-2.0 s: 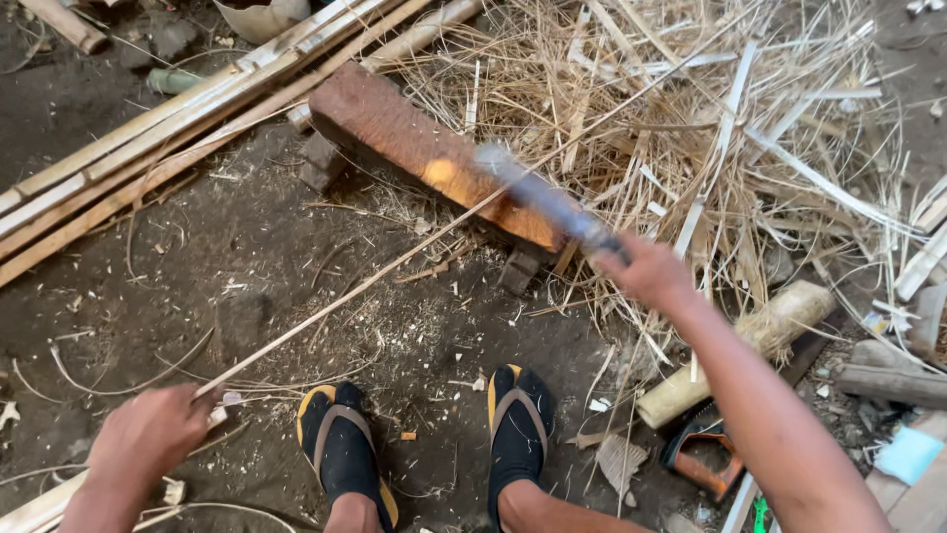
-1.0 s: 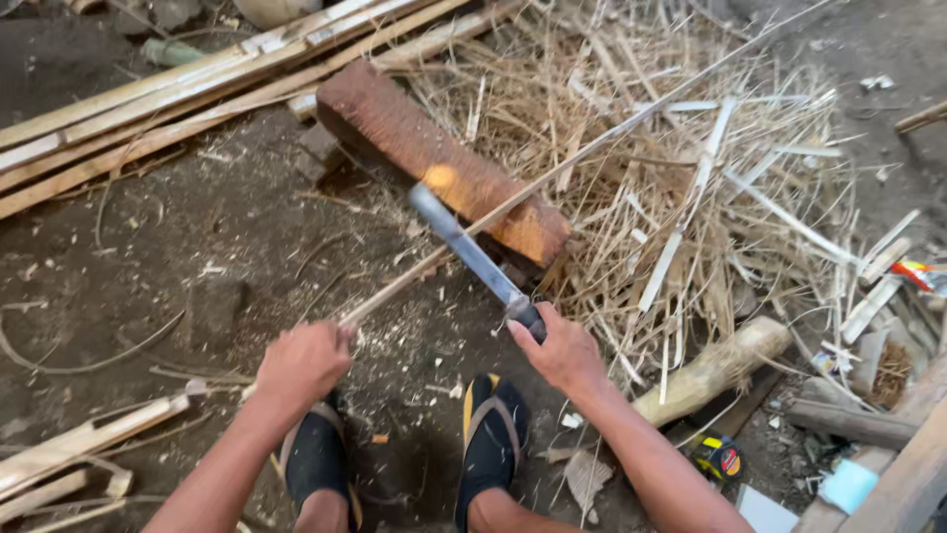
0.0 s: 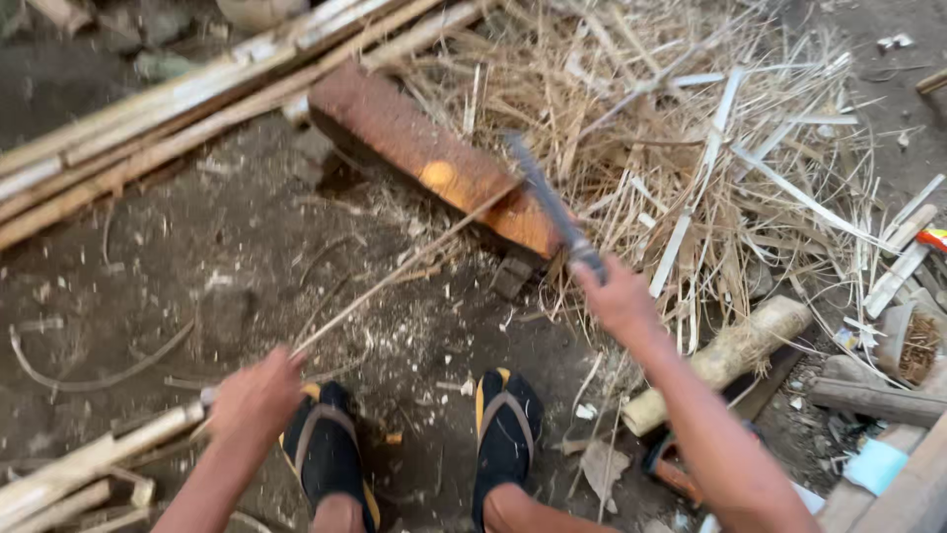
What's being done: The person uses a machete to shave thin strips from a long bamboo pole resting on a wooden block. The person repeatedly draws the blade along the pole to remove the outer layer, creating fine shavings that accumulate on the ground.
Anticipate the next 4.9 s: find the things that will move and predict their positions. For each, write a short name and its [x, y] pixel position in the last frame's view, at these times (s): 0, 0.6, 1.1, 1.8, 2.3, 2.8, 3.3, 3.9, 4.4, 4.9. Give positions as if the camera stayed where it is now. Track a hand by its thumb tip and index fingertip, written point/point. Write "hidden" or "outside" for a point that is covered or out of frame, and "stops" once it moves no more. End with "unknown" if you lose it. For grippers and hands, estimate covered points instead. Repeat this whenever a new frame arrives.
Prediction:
machete with black handle: [553, 207] [428, 305] [463, 262] [556, 190] [490, 239] [541, 202] [435, 287] [455, 261] [430, 303] [550, 188]
long thin bamboo strip: [488, 204] [492, 204] [473, 219] [479, 217] [464, 226] [490, 204] [484, 218] [435, 246] [443, 252] [442, 234]
left hand: [300, 361]/[285, 374] [331, 346]/[318, 359] [267, 398]/[254, 405] [309, 372]/[266, 389] [395, 302]/[400, 300] [332, 346]/[309, 377] [388, 309]/[385, 314] [379, 316]/[384, 311] [363, 331]/[371, 321] [273, 375]/[259, 379]
right hand: [576, 272]/[587, 284] [504, 332]/[522, 316] [508, 326]/[530, 312] [590, 237]/[612, 243] [543, 287]/[561, 285] [561, 269]/[582, 274] [496, 342]/[514, 323] [489, 338]/[513, 332] [497, 336]/[519, 321] [575, 259]/[598, 255]

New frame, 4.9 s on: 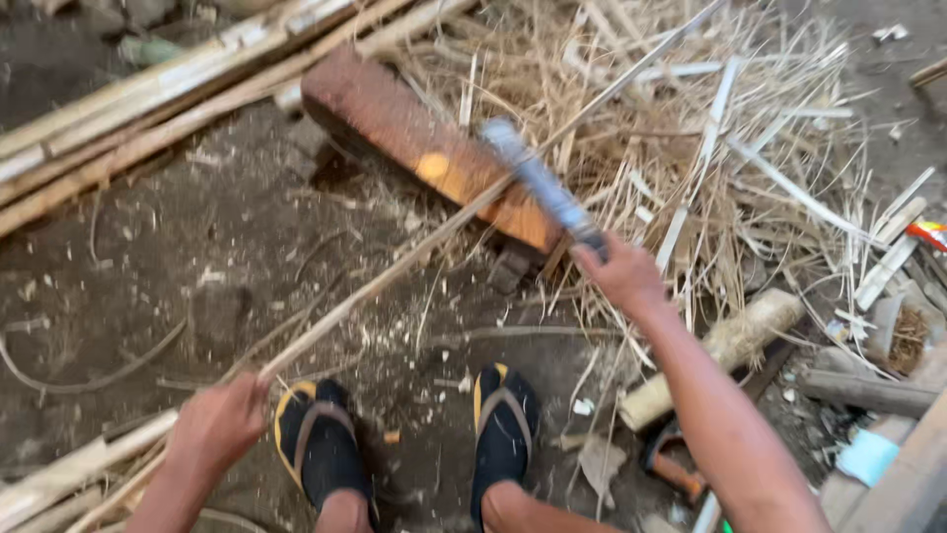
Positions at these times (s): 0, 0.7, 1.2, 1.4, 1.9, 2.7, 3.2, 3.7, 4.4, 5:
machete with black handle: [545, 190] [433, 306] [514, 219] [455, 277] [515, 209] [530, 215] [623, 180] [433, 263] [500, 223] [544, 187]
long thin bamboo strip: [436, 238] [436, 264] [433, 252] [446, 239] [434, 222] [429, 244] [427, 244] [416, 242] [416, 246] [421, 239]
left hand: [270, 386]/[256, 390] [343, 337]/[336, 340] [324, 342]/[311, 352] [307, 356]/[301, 354] [326, 326]/[300, 334] [303, 332]/[298, 333] [231, 378]/[223, 386] [329, 320]/[320, 328] [255, 370]/[243, 374] [237, 372]/[220, 386]
right hand: [571, 261]/[594, 256] [491, 343]/[514, 330] [539, 285]/[566, 290] [511, 320]/[532, 313] [548, 272]/[568, 275] [546, 280]/[563, 288] [623, 241]/[644, 260] [466, 343]/[491, 332] [543, 282]/[565, 276] [557, 256]/[579, 251]

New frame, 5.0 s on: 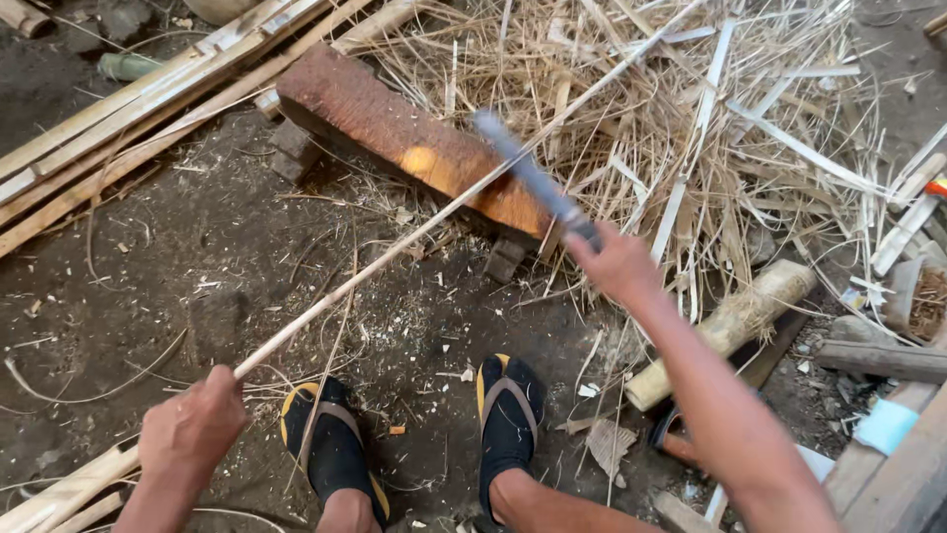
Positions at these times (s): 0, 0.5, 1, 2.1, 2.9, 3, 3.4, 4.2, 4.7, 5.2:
machete with black handle: [537, 179] [556, 173] [493, 234] [542, 185] [411, 307] [445, 246] [530, 196] [490, 232] [416, 315] [476, 230]
long thin bamboo strip: [414, 237] [451, 205] [440, 234] [423, 246] [416, 253] [410, 247] [416, 258] [423, 248] [434, 245] [435, 233]
left hand: [233, 382]/[217, 396] [461, 215]/[448, 229] [389, 271]/[383, 281] [278, 368]/[259, 378] [344, 316]/[337, 324] [346, 318]/[338, 326] [277, 385]/[266, 395] [342, 315]/[316, 335] [351, 325]/[344, 336] [265, 385]/[266, 377]
right hand: [553, 250]/[575, 244] [572, 237]/[592, 252] [536, 282]/[559, 286] [577, 243]/[599, 250] [475, 353]/[501, 341] [483, 325]/[512, 317] [544, 278]/[564, 280] [518, 306]/[540, 310] [499, 332]/[523, 321] [523, 291]/[547, 275]

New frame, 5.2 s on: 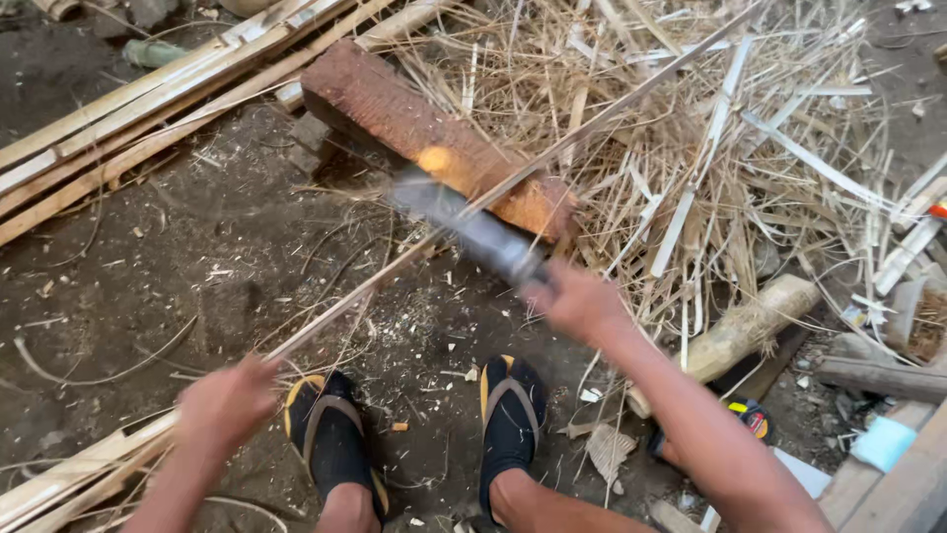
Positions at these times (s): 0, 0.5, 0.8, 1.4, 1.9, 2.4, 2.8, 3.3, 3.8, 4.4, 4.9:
machete with black handle: [476, 234] [406, 327] [422, 300] [466, 260] [426, 286] [526, 189] [511, 209] [558, 169] [547, 183] [512, 204] [442, 279]
long thin bamboo strip: [436, 237] [426, 254] [423, 255] [423, 247] [432, 235] [437, 230] [436, 234] [442, 226] [442, 227] [439, 231] [437, 242]
left hand: [266, 384]/[267, 376] [337, 322]/[329, 331] [340, 322]/[328, 331] [264, 375]/[250, 389] [277, 361]/[274, 367] [369, 268]/[364, 297] [399, 274]/[400, 284] [284, 339]/[267, 365] [259, 363]/[246, 383] [282, 346]/[278, 351] [343, 310]/[332, 322]
right hand: [522, 294]/[546, 279] [478, 354]/[503, 345] [479, 346]/[500, 332] [522, 317]/[544, 311] [492, 341]/[521, 332] [543, 263]/[565, 266] [539, 278]/[564, 281] [565, 243]/[581, 254] [577, 249]/[598, 247] [545, 266]/[566, 275] [498, 331]/[521, 330]

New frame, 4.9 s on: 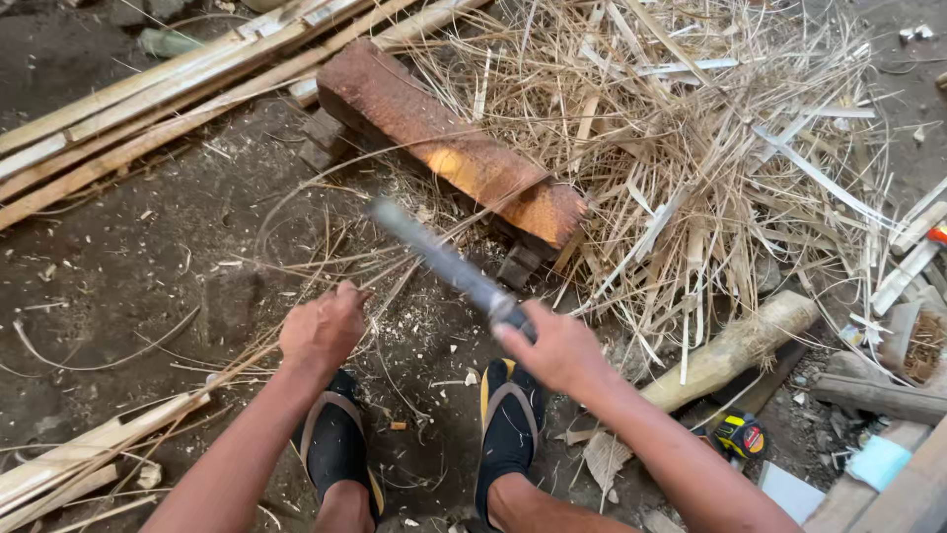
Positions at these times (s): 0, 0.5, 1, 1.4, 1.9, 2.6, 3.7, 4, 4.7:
machete with black handle: [456, 269] [471, 271] [525, 214] [481, 240] [465, 271] [647, 158] [434, 291] [450, 276] [594, 175]
left hand: [354, 295]/[343, 306] [277, 339]/[253, 348] [337, 307]/[316, 314] [367, 287]/[355, 304] [318, 329]/[305, 335] [209, 375]/[194, 377] [351, 308]/[345, 307] [351, 306]/[344, 317] [249, 367]/[247, 358]
right hand: [509, 325]/[531, 326] [535, 303]/[558, 292] [551, 283]/[577, 286] [513, 314]/[537, 316] [527, 313]/[549, 308] [647, 233]/[666, 252] [503, 330]/[527, 314] [501, 331]/[523, 316] [596, 242]/[619, 239]

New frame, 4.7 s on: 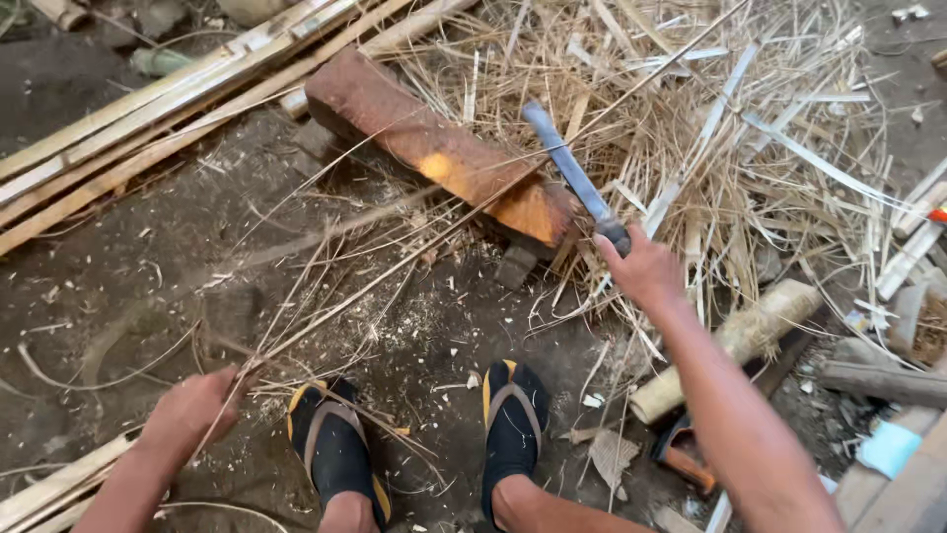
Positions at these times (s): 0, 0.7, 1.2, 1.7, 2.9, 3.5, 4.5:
machete with black handle: [577, 178] [504, 214] [475, 246] [554, 188] [458, 290] [459, 304] [431, 305]
left hand: [238, 381]/[237, 372] [306, 328]/[312, 323] [294, 332]/[289, 335] [263, 372]/[262, 355] [401, 294]/[389, 304] [338, 335]/[330, 334] [374, 310]/[363, 319]
right hand: [582, 242]/[605, 239] [553, 275]/[577, 274] [520, 299]/[547, 285] [581, 265]/[601, 270] [508, 340]/[533, 318] [531, 322]/[555, 311] [497, 337]/[522, 328]

